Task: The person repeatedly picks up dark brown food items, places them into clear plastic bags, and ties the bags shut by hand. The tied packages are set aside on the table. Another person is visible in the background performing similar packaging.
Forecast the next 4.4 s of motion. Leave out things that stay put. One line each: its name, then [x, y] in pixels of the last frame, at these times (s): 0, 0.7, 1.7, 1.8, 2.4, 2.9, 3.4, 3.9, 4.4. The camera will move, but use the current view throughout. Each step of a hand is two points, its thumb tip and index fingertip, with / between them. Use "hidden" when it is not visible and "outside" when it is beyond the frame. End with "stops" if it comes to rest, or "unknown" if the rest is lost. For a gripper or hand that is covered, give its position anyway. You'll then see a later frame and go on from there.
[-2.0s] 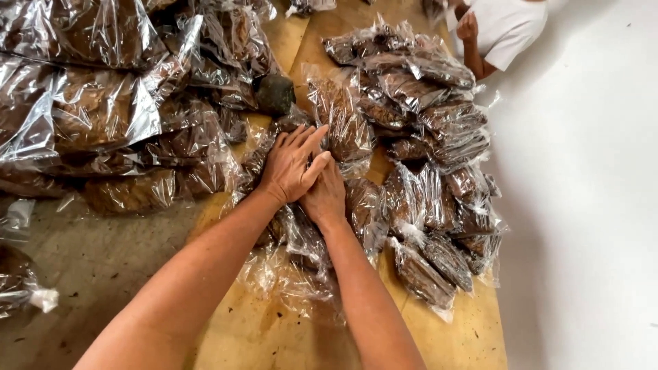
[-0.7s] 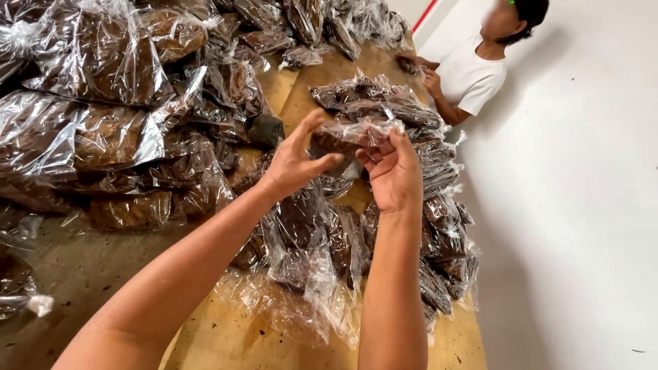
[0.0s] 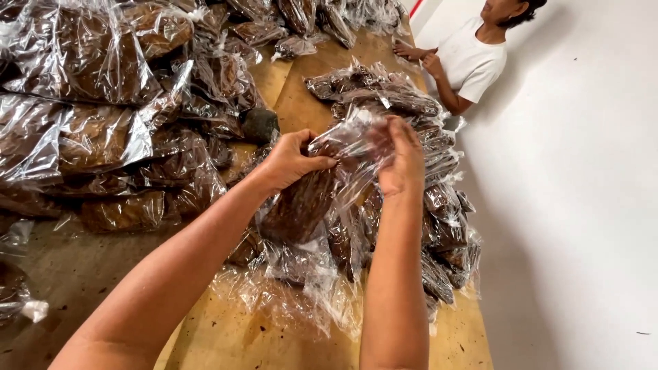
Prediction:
clear bag of brown slabs: [306, 197] [312, 177] [337, 155] [337, 158] [297, 200] [285, 211] [282, 219] [291, 204] [305, 207]
left hand: [334, 174]/[325, 153] [331, 162]/[324, 143] [318, 136]/[310, 142] [313, 123]/[310, 125] [293, 138]/[292, 146] [280, 143]/[286, 158] [291, 158]/[292, 157] [284, 141]/[285, 151] [326, 149]/[332, 148]
right hand: [398, 123]/[396, 122] [407, 111]/[420, 113] [352, 148]/[349, 142] [347, 152]/[347, 146] [315, 164]/[330, 155] [272, 186]/[279, 158] [268, 189]/[278, 161] [287, 167]/[293, 148] [332, 139]/[319, 129]

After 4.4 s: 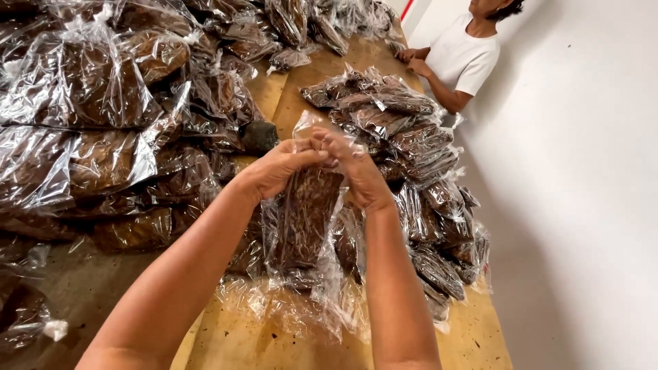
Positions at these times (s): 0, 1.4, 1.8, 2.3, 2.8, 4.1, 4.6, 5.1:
clear bag of brown slabs: [306, 214] [309, 227] [277, 207] [277, 208] [334, 174] [320, 219] [319, 210] [305, 198]
left hand: [323, 156]/[329, 154] [343, 178]/[343, 183] [338, 177]/[336, 183] [333, 166]/[312, 185] [369, 147]/[379, 145] [327, 164]/[324, 154] [329, 162]/[331, 154] [326, 148]/[330, 139]
right hand: [327, 146]/[314, 137] [350, 116]/[339, 121] [337, 178]/[291, 133] [349, 165]/[345, 182] [377, 158]/[371, 173] [333, 165]/[323, 160] [332, 158]/[329, 157] [332, 143]/[332, 144]

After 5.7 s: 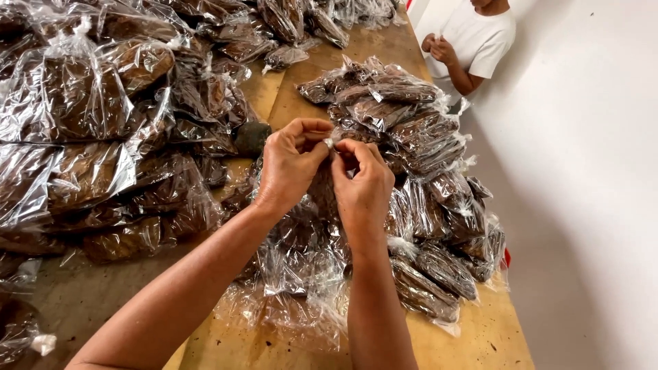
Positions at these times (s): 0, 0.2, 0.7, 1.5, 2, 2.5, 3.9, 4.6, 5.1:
clear bag of brown slabs: [323, 190] [326, 190] [330, 190] [333, 194] [348, 188] [324, 197] [76, 101] stops
left hand: [328, 147]/[333, 131] [331, 152]/[341, 139] [338, 158]/[339, 152] [336, 145]/[335, 146] [347, 194]/[349, 166] [330, 198]/[342, 173] [235, 104]/[219, 79] [311, 129]/[320, 118] [329, 122]/[308, 81]
right hand: [337, 159]/[337, 150] [338, 158]/[339, 152] [347, 157]/[346, 156] [343, 154]/[342, 153] [389, 147]/[390, 152] [398, 149]/[396, 150] [321, 188]/[324, 186] [310, 178]/[328, 120] [361, 130]/[357, 128]

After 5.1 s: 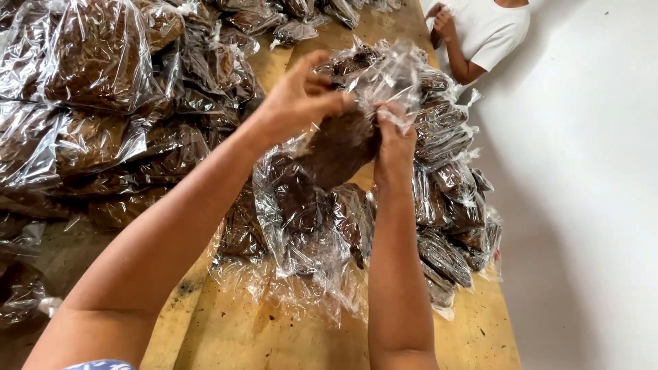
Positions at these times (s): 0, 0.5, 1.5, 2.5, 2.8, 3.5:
clear bag of dark brown slabs: [339, 146] [323, 158] [348, 124] [357, 129] [336, 152] [317, 158]
left hand: [353, 101]/[329, 58] [339, 153]/[333, 137] [299, 102]/[307, 131] [322, 102]/[304, 59] [335, 161]/[333, 154] [338, 167]/[344, 136]
right hand: [377, 113]/[375, 110] [447, 97]/[440, 84] [398, 126]/[396, 126] [418, 101]/[397, 115] [406, 81]/[398, 74] [312, 103]/[315, 111]

